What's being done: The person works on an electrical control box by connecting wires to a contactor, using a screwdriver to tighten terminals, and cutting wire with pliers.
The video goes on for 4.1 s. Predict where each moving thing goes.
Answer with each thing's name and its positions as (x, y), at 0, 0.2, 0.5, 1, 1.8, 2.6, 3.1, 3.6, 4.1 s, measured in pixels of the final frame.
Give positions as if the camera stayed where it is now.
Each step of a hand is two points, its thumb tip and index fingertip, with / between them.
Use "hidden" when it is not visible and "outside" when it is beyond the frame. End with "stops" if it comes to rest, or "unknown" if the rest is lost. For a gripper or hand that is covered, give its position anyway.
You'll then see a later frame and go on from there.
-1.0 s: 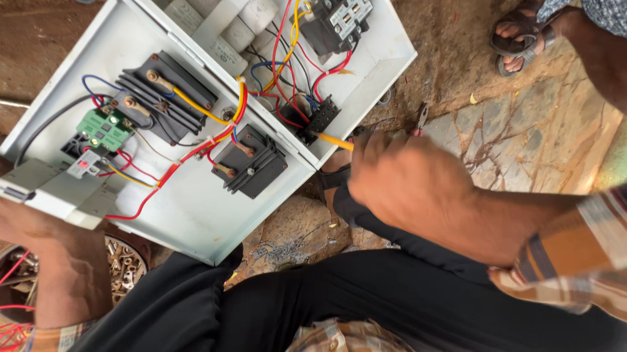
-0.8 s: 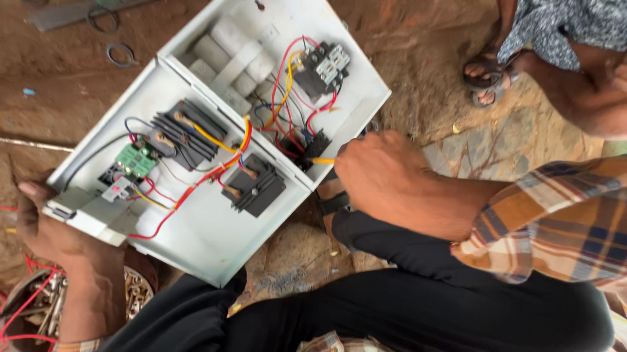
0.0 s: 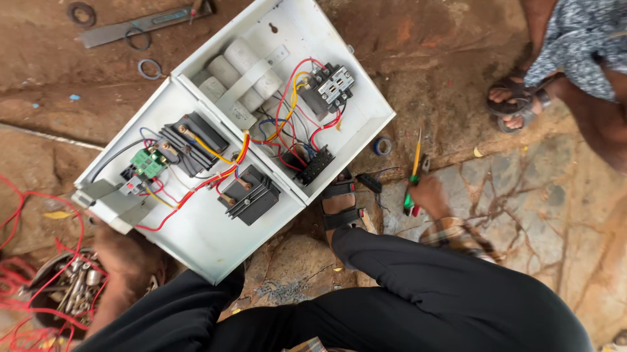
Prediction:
white metal electrical control box: (243, 140) (243, 140) (243, 140) (243, 140) (243, 140) (243, 140) (243, 140) (239, 148) (232, 105)
screwdriver with green handle and yellow shaft: (413, 178) (382, 184) stops
left hand: (91, 208)/(124, 186) (56, 227)/(87, 213) (208, 158)/(197, 135) (264, 125)/(261, 115) (265, 138)/(259, 116) (266, 132)/(259, 114) (97, 118)/(45, 107) (45, 206)/(92, 188) unknown
right hand: (405, 179)/(422, 175) (395, 181)/(413, 177) (411, 73)/(421, 65) (303, 108)/(291, 97) (309, 117)/(312, 117) (303, 120)/(306, 120) (353, 45)/(359, 39) (357, 89)/(350, 76) (521, 160)/(621, 89)

